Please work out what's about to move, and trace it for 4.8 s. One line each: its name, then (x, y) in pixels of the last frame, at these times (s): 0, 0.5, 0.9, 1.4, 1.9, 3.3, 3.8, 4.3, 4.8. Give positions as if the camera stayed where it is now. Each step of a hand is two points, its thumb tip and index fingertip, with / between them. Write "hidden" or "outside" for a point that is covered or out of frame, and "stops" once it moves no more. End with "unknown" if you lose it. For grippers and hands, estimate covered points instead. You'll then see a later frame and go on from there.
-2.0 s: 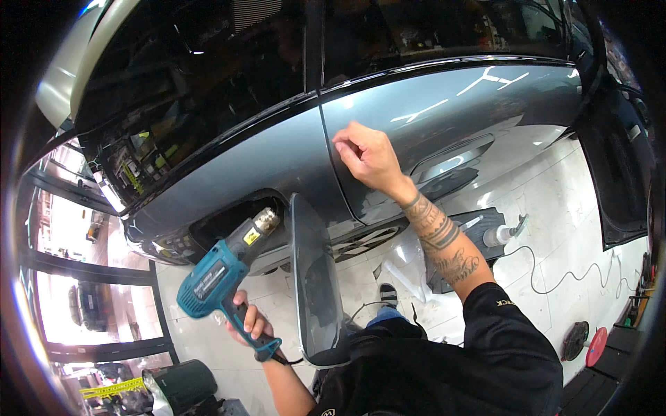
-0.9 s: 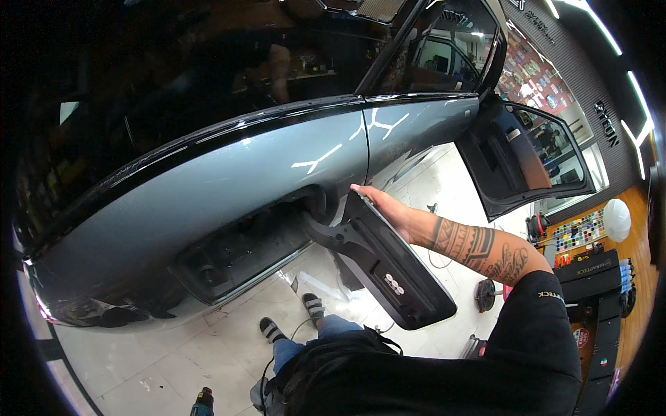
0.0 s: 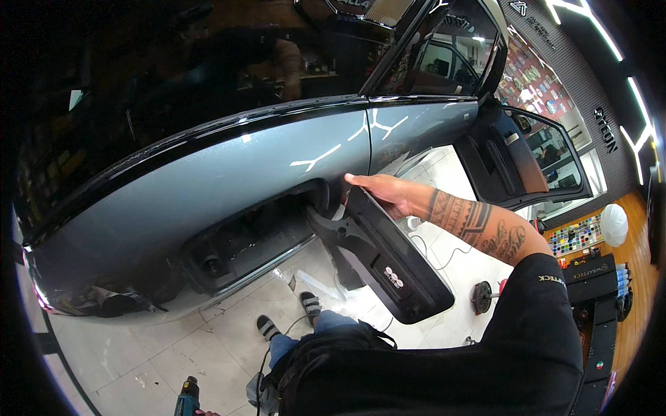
teal Makita heat gun: (187, 404) (189, 405) (191, 408) (193, 412) (190, 412) outside outside (352, 411) (485, 326)
gray car charging port flap: (395, 255) (396, 255) (386, 266) (379, 273) (372, 276) (295, 267) (409, 269) stops
left hand: outside/(193, 412) outside/(196, 412) outside/(198, 415) outside outside outside outside outside/(329, 414) (419, 322)/(411, 305)
right hand: (346, 181)/(344, 202) (358, 180)/(353, 206) (363, 186)/(360, 212) (360, 192)/(354, 220) (370, 214)/(355, 235) (331, 226)/(348, 183) (460, 277)/(444, 242) (395, 404)/(390, 408) (466, 345)/(467, 331)

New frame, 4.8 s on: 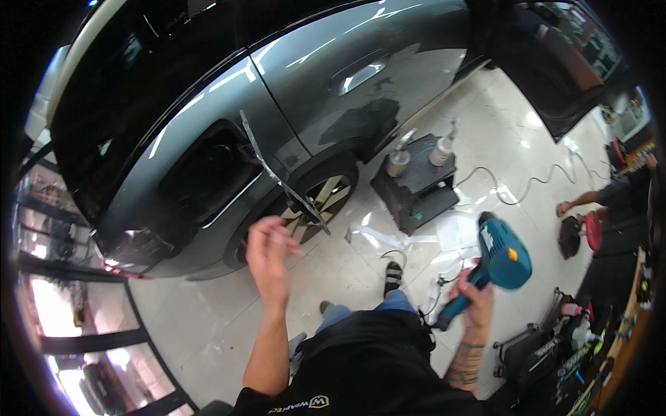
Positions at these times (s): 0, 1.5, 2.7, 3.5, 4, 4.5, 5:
teal Makita heat gun: (499, 253) (168, 328) (112, 271) (144, 330) (143, 306) (339, 328) (307, 334)
gray car charging port flap: (281, 177) (193, 281) (205, 269) (200, 267) (205, 274) (203, 275) (221, 264)
left hand: (286, 237)/(287, 219) (187, 319)/(182, 300) (195, 308)/(195, 289) (196, 308)/(211, 297) (194, 312)/(199, 293) (198, 319)/(200, 296) (213, 308)/(219, 294)
right hand: (464, 285)/(473, 262) (377, 358)/(257, 345) (284, 217)/(236, 244) (292, 300)/(252, 313) (322, 246)/(265, 258) (351, 332)/(356, 327) (327, 339)/(332, 335)

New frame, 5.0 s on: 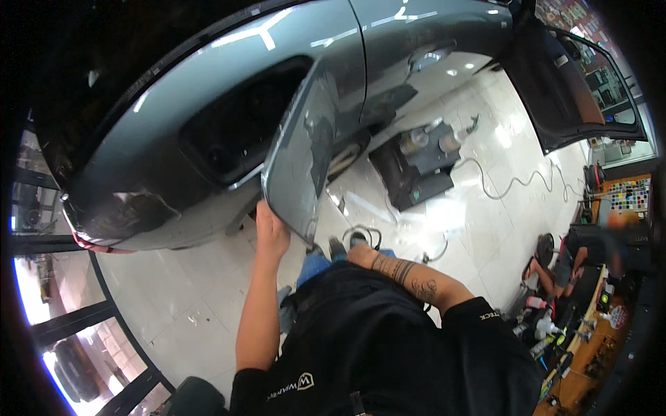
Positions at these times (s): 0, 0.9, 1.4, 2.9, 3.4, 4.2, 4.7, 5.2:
teal Makita heat gun: (339, 255) (355, 245) stops
gray car charging port flap: (300, 156) (317, 151) (313, 151) (314, 140) (314, 143) (310, 132) (307, 127) (307, 138)
left hand: (278, 205)/(280, 192) (303, 205)/(314, 208) (298, 206)/(302, 190) (297, 196)/(297, 175) (302, 195)/(314, 187) (296, 194)/(319, 197) (298, 196)/(315, 193) (300, 198)/(313, 198)
right hand: (350, 264)/(353, 262) (315, 72)/(343, 85) (306, 91)/(342, 95) (287, 191)/(343, 123) (308, 190)/(320, 193) (288, 198)/(315, 202) (284, 181)/(300, 192) (292, 142)/(305, 155)

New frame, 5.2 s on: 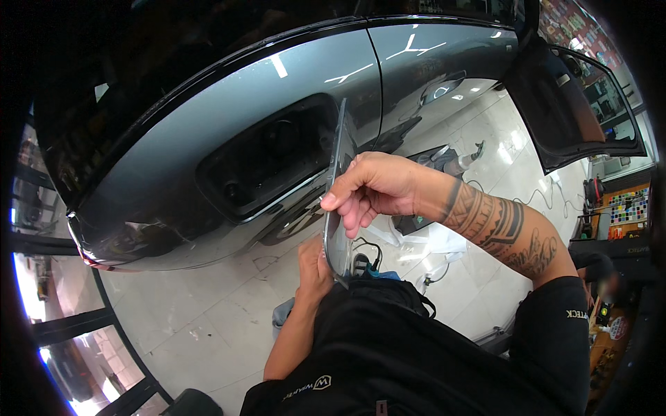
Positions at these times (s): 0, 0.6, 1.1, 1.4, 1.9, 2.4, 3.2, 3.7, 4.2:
gray car charging port flap: (337, 187) (338, 200) (341, 198) (346, 193) (350, 191) (354, 189) (352, 202) (361, 183) (357, 191)
left hand: (324, 243)/(336, 241) (324, 247)/(333, 247) (327, 245)/(331, 251) (333, 246)/(337, 251) (337, 245)/(340, 251) (344, 247)/(346, 248) (339, 244)/(341, 251) (333, 241)/(342, 241) (338, 231)/(351, 229)
right hand: (328, 199)/(340, 211) (334, 153)/(350, 163) (342, 113)/(354, 121) (356, 98)/(360, 116) (348, 95)/(362, 110) (342, 98)/(356, 108) (339, 123)/(352, 143) (344, 216)/(370, 243) (341, 245)/(361, 257)

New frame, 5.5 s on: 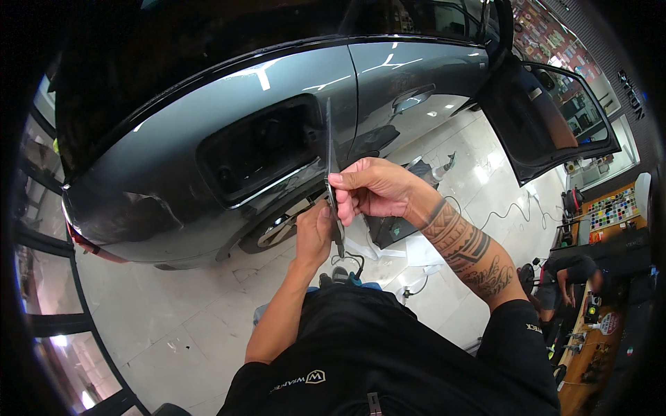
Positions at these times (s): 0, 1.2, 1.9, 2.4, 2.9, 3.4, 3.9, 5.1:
teal Makita heat gun: (347, 279) (348, 301) (451, 201) (430, 179) (407, 180) (398, 184) (387, 189) (445, 189)
gray car charging port flap: (333, 172) (315, 175) (238, 165) (238, 168) (237, 168) (256, 155) (266, 139) (330, 125)
left hand: (323, 204)/(337, 212) (305, 209)/(290, 185) (208, 202)/(210, 194) (206, 208)/(204, 195) (207, 215)/(204, 201) (235, 199)/(229, 184) (244, 183)/(248, 164) (325, 152)/(326, 159)
right hand: (334, 174)/(345, 197) (347, 312)/(349, 308) (434, 223)/(418, 220) (420, 207)/(397, 202) (406, 209)/(384, 207) (404, 209)/(384, 213) (403, 211)/(381, 219) (488, 215)/(436, 220)

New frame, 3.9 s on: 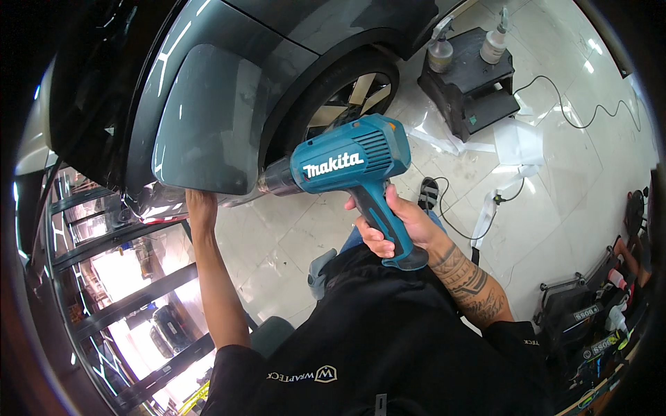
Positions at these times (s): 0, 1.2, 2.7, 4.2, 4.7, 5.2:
teal Makita heat gun: (341, 159) (338, 272) (410, 183) (339, 221) stops
gray car charging port flap: (210, 123) (198, 119) (209, 122) (178, 127) stops
left hand: (209, 184)/(203, 165) (206, 167)/(230, 154) (217, 183)/(223, 148) (207, 173)/(234, 170) (209, 170)/(241, 159) (202, 176)/(242, 155)
right hand: (393, 183)/(347, 208) outside/(337, 315) (437, 231)/(422, 205) (154, 165)/(174, 172) (156, 184)/(182, 176) (169, 202)/(190, 186)

